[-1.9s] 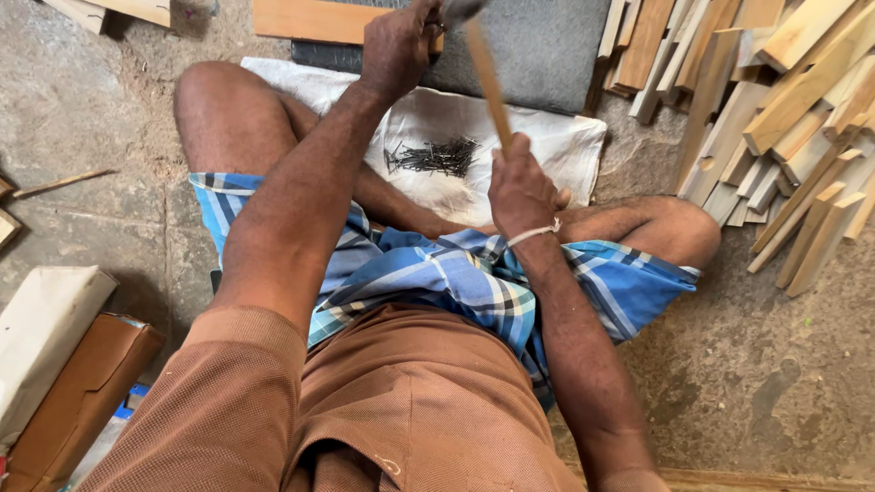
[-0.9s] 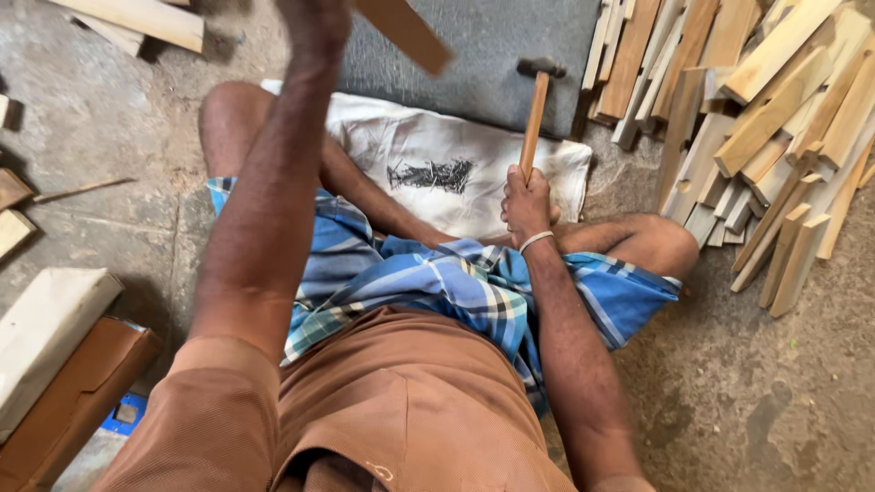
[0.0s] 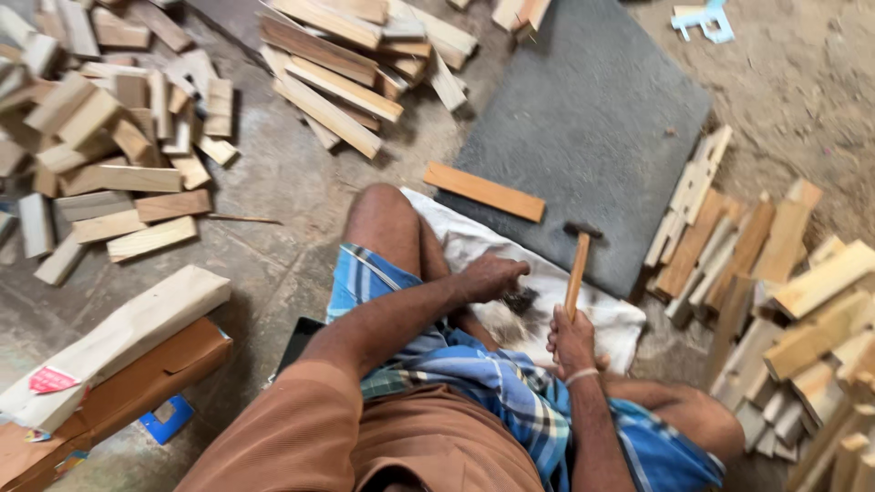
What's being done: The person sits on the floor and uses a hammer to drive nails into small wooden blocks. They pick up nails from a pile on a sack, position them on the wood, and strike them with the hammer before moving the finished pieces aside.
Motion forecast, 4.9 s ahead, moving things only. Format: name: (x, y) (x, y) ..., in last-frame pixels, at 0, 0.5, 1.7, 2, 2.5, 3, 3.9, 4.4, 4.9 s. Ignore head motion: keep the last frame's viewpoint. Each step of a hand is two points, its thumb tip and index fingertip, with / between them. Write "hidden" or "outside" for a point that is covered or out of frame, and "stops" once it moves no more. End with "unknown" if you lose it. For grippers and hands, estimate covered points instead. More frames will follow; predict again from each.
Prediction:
wooden-handled hammer: (576, 280) (571, 289) (566, 278) (571, 265) (572, 252) (571, 258) (558, 295) (558, 295) (580, 269)
yellowish wooden block: (818, 335) (818, 335) (818, 335) (818, 335) (818, 335) (818, 335) (776, 263) (495, 209) (485, 158)
left hand: (515, 291)/(521, 277) (502, 287)/(515, 274) (524, 196)/(534, 184) (543, 207)/(548, 186) (535, 207)/(543, 175) (518, 207)/(534, 169) (489, 280)/(495, 277) (503, 304)/(516, 300) (511, 219)/(523, 212)
right hand: (557, 307)/(555, 317) (551, 309)/(550, 316) (555, 298)/(546, 297) (560, 288)/(556, 299) (566, 286)/(579, 286) (551, 288)/(562, 288) (711, 312)/(717, 307) (537, 246)/(535, 230) (553, 297)/(575, 283)

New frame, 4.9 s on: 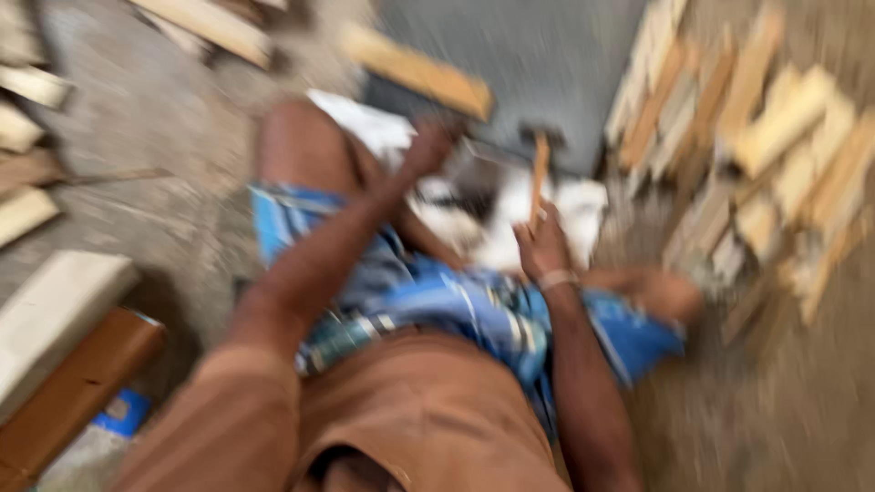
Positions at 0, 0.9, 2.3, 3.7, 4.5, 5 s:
wooden-handled hammer: (539, 184) (550, 166) (555, 193) (526, 200) (546, 169) (607, 214)
yellowish wooden block: (416, 71) (421, 89) (442, 80) (412, 118) stops
left hand: (458, 142)/(470, 132) (488, 105)/(492, 100) (406, 66)/(401, 56) (458, 156)/(469, 143) (476, 128)/(485, 112) (465, 124)/(475, 95)
right hand: (516, 222)/(536, 202) (539, 204)/(537, 210) (538, 220)/(535, 233) (512, 229)/(510, 237) (528, 223)/(536, 223) (548, 234)/(560, 222)

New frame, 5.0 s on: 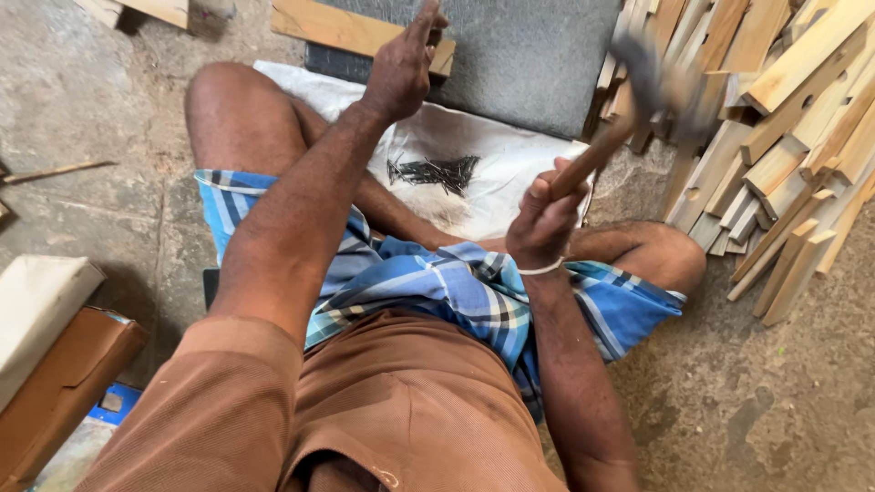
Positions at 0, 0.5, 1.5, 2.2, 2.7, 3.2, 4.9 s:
wooden-handled hammer: (599, 148) (521, 171) (521, 171) (521, 171) (515, 107) (511, 100) (529, 101)
yellowish wooden block: (360, 34) (335, 47) hidden hidden hidden hidden hidden
pale tan wooden block: hidden hidden (790, 131) (331, 6) (331, 6) outside hidden
left hand: (425, 44)/(432, 3) (394, 66)/(418, 30) (438, 148)/(442, 145) (456, 153)/(463, 147) (386, 3)/outside (436, 23)/outside unknown
right hand: (529, 179)/(544, 161) (588, 193)/(594, 181) (820, 195)/(813, 186) (492, 68)/(503, 49) (498, 139)/(504, 130) (498, 138)/(492, 153) (516, 142)/(513, 160)

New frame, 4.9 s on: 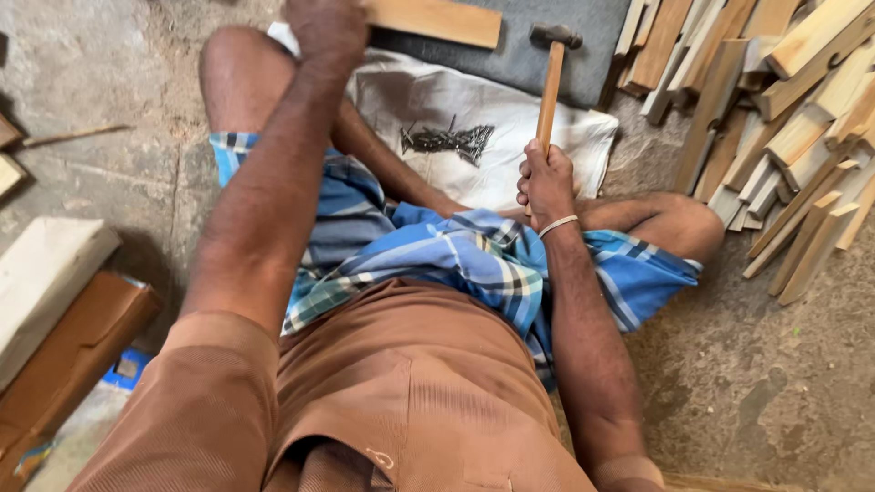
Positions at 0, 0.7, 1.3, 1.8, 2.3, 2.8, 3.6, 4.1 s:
wooden-handled hammer: (548, 104) (517, 113) (531, 94) (511, 83) (506, 85) (514, 154) (535, 120) (516, 123)
pale tan wooden block: hidden (397, 21) (375, 14) (372, 11) (376, 21) hidden hidden hidden
two-tone tan wooden block: (711, 116) (711, 116) (711, 116) (711, 116) (711, 116) (697, 102) outside (424, 25)
right hand: (533, 145)/(529, 162) (501, 155)/(503, 168) (517, 140)/(516, 159) (510, 141)/(528, 134) (505, 154)/(524, 144) (663, 160)/(724, 138) (522, 146)/(551, 123) (517, 166)/(538, 148)

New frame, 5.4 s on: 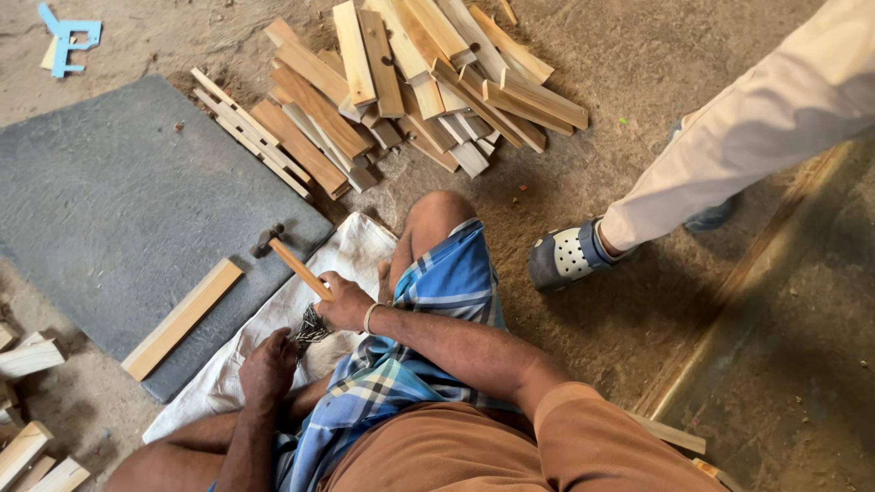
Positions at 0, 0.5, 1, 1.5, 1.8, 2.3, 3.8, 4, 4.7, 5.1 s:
wooden-handled hammer: (302, 271) (292, 267) (291, 277) (272, 272) (258, 253) (235, 236) (257, 274) (259, 284) (263, 274) (251, 271)
two-tone tan wooden block: (182, 318) (182, 318) (182, 318) (157, 314) (160, 314) (151, 313) (126, 337) stops
left hand: (293, 343)/(287, 331) (286, 342)/(281, 330) (259, 341)/(258, 327) (199, 262)/(183, 246) (215, 260)/(192, 246) (227, 265)/(172, 247) (244, 323)/(238, 316) (296, 327)/(292, 319) (190, 285)/(181, 273) (189, 271)/(174, 258)
right hand: (315, 307)/(323, 276) (315, 300)/(315, 276) (303, 303)/(312, 307) (289, 298)/(295, 301) (285, 284)/(296, 278) (277, 278)/(281, 256) (296, 293)/(310, 300) (297, 301)/(311, 308) (299, 290)/(315, 297) (293, 289)/(310, 297)

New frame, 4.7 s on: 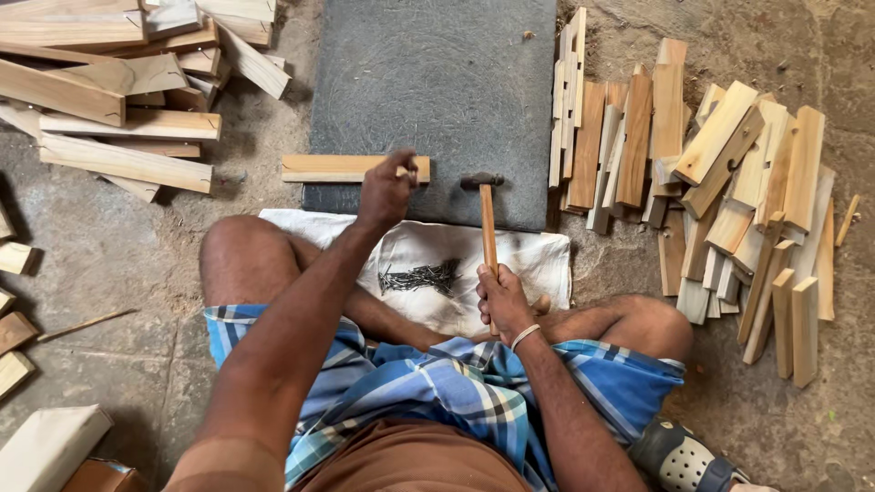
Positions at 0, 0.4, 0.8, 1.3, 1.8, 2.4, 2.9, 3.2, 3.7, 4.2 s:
wooden-handled hammer: (488, 236) (487, 226) (475, 194) (465, 206) (484, 279) (484, 279) (484, 279) (459, 247) (459, 246) (425, 201)
two-tone tan wooden block: (354, 168) (352, 165) (349, 160) (353, 166) (180, 82) hidden hidden hidden hidden hidden
brown grained wooden block: (634, 141) (634, 141) (634, 141) (634, 141) (634, 141) (436, 151) (304, 151) (304, 151) (315, 161) (318, 161)
left hand: (413, 172)/(418, 157) (422, 161)/(425, 142) (419, 160)/(421, 144) (405, 160)/(407, 128) (253, 113)/(262, 73) (434, 282)/(436, 279) (414, 251)/(424, 245) (379, 172)/(386, 154) (394, 162)/(395, 143) (397, 170)/(396, 146)
right hand: (481, 266)/(483, 283) (479, 262)/(481, 280) (479, 248)/(492, 247) (476, 254)/(494, 238) (587, 229)/(604, 231) (489, 214)/(493, 194) (430, 209)/(436, 183) (464, 288)/(478, 269) (462, 279)/(454, 283) (448, 252)/(464, 245)

